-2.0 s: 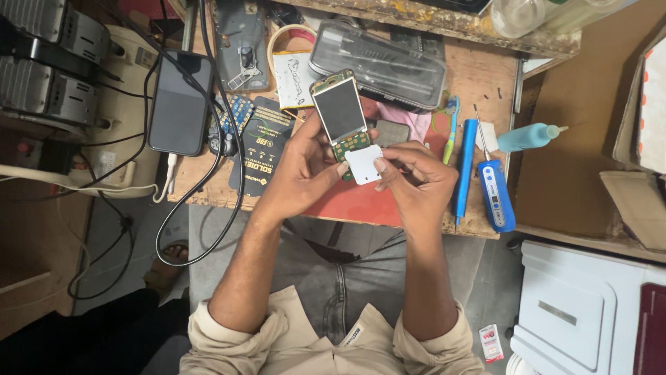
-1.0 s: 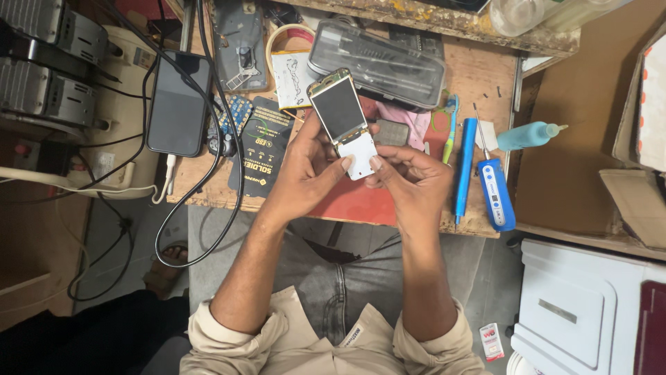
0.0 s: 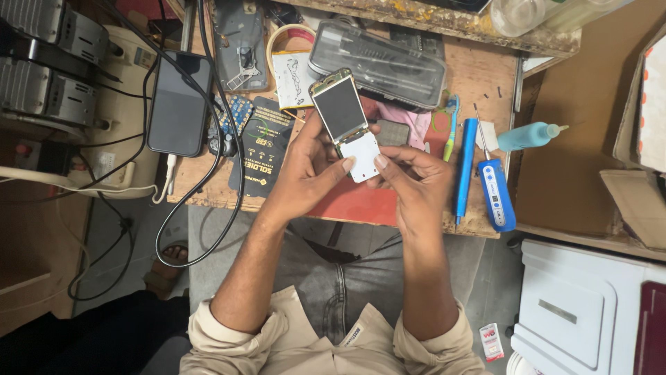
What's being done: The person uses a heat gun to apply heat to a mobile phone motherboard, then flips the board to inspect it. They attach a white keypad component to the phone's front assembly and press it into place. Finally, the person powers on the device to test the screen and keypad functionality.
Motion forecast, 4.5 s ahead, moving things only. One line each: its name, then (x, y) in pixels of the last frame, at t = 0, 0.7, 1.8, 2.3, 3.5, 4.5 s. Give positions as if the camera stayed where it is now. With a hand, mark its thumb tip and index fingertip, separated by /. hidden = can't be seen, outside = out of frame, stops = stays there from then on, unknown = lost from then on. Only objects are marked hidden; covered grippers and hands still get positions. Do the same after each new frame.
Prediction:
right hand: (379, 159)/(379, 149) (375, 160)/(378, 149) (372, 160)/(378, 147) (369, 159)/(379, 145) stops

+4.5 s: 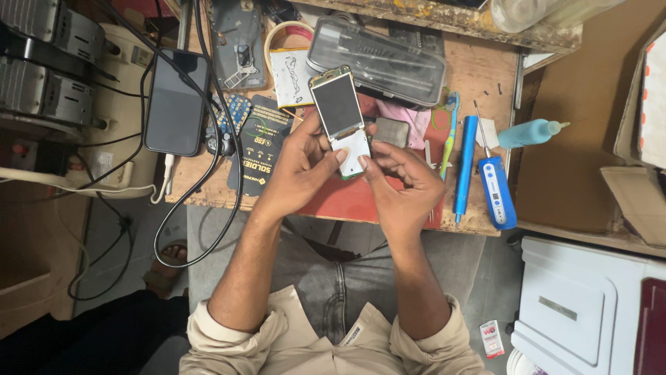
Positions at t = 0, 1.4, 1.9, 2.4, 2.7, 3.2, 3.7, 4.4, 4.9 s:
phone board with screen: (341, 122) (343, 123) (345, 125) (346, 127) (343, 127) (345, 128) (346, 131) (347, 124) (369, 129)
white keypad membrane: (351, 153) (353, 155) (353, 157) (354, 157) (352, 158) (353, 158) (352, 159) (351, 155) (364, 159)
left hand: (346, 153)/(352, 108) (348, 157)/(353, 112) (347, 157)/(354, 112) (350, 158)/(355, 115) (347, 158)/(351, 118) (350, 159)/(352, 119) (353, 157)/(354, 123) (353, 146)/(353, 121) (361, 163)/(357, 158)
right hand: (365, 159)/(376, 143) (365, 160)/(386, 135) (365, 160)/(385, 141) (366, 161)/(383, 141) (364, 162)/(381, 140) (365, 163)/(383, 138) (360, 160)/(379, 133) (354, 162)/(355, 161) (377, 147)/(376, 150)

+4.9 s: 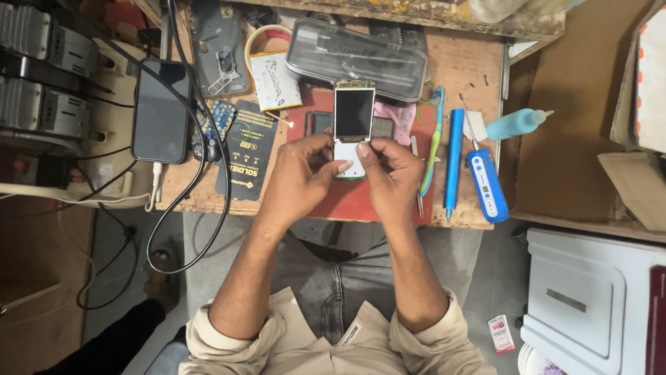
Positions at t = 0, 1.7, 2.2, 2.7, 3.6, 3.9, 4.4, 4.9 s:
phone board with screen: (353, 129) (335, 150) (330, 157) (316, 147) (315, 155) (314, 129) (329, 130) (308, 112)
white keypad membrane: (350, 159) (323, 174) (322, 174) (306, 159) (305, 165) (301, 152) (307, 151) (295, 135)
small black phone battery: hidden hidden hidden hidden (216, 92) (373, 121) (357, 132) (341, 142)
left hand: (346, 163)/(342, 158) (323, 163)/(320, 152) (320, 165)/(319, 153) (299, 153)/(301, 141) (302, 160)/(303, 145) (297, 140)/(299, 128) (304, 153)/(298, 112) (296, 135)/(284, 97)
right hand: (361, 147)/(362, 150) outside outside unknown

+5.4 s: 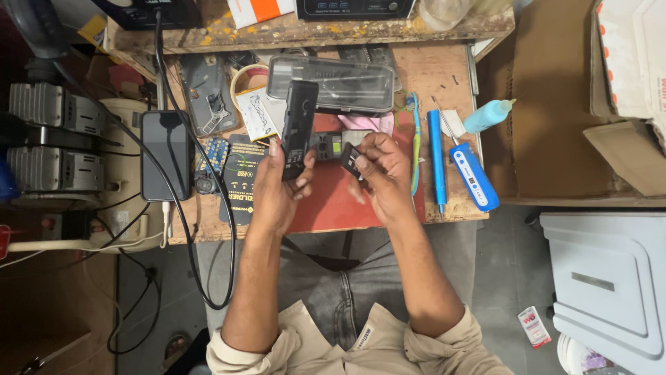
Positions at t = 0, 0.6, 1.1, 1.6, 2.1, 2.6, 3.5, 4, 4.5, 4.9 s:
phone board with screen: (298, 130) (330, 140) (350, 154) (345, 152) (346, 153) (333, 135) (326, 150) (324, 159) (319, 147) (320, 149)
small black phone battery: (354, 161) (362, 162) (344, 170) (336, 171) (335, 174) hidden hidden hidden hidden hidden
left hand: (271, 144)/(302, 141) (299, 147)/(336, 169) (319, 155)/(348, 180) (311, 152)/(340, 173) (314, 158)/(337, 186) (313, 160)/(326, 185) (322, 165)/(314, 153) (324, 172)/(312, 167) (319, 161)/(310, 156) (320, 162)/(311, 157)
right hand: (357, 161)/(359, 143) (356, 167)/(359, 148) (353, 174)/(357, 157) (339, 176)/(348, 151) (333, 182)/(345, 151) (329, 180)/(334, 147) (330, 170)/(325, 166) (329, 176)/(335, 180) (336, 174)/(325, 160) (336, 174)/(323, 159)

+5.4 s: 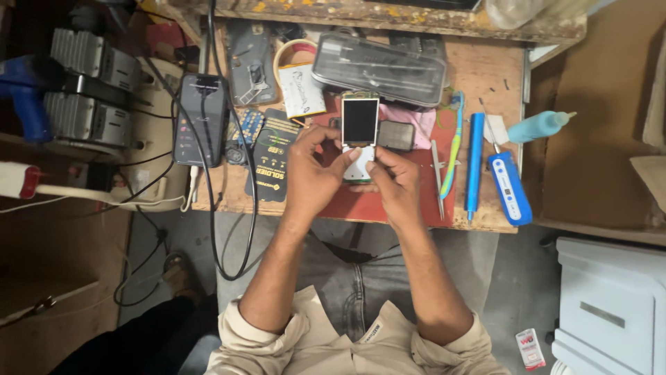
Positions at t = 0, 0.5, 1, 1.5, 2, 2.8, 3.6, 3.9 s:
left hand: (355, 153)/(343, 141) (350, 152)/(338, 99) (351, 153)/(336, 100) stops

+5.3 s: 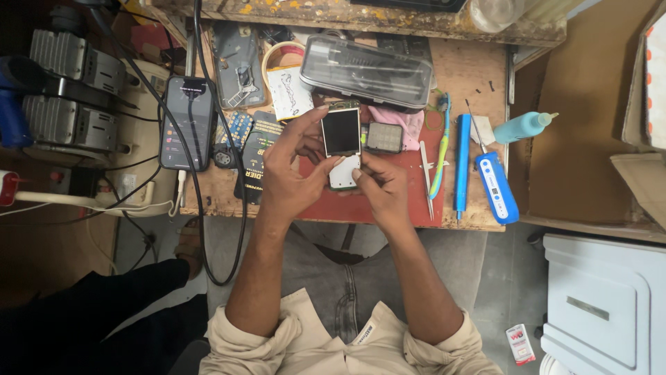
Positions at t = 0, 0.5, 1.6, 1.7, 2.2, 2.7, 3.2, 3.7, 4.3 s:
phone board with screen: (342, 145) (345, 146) (350, 148) (350, 148) (317, 160) (319, 157) (342, 142) (350, 144) (366, 142)
white keypad membrane: (344, 172) (345, 174) (349, 174) (349, 174) (322, 186) (323, 184) (341, 171) (346, 172) (361, 171)
left hand: (342, 160)/(323, 108) (343, 162)/(326, 112) (348, 168)/(331, 116) (348, 168)/(333, 116) (320, 180)/(297, 96) (321, 180)/(309, 97) (341, 155)/(327, 129) (339, 158)/(336, 152) (348, 146)/(353, 144)
right hand: (355, 170)/(344, 154) (357, 168)/(348, 153) (362, 166)/(351, 154) (361, 165)/(352, 153) (332, 176)/(319, 172) (333, 176)/(319, 172) (351, 163)/(339, 156) (357, 162)/(358, 146) (374, 159)/(376, 146)

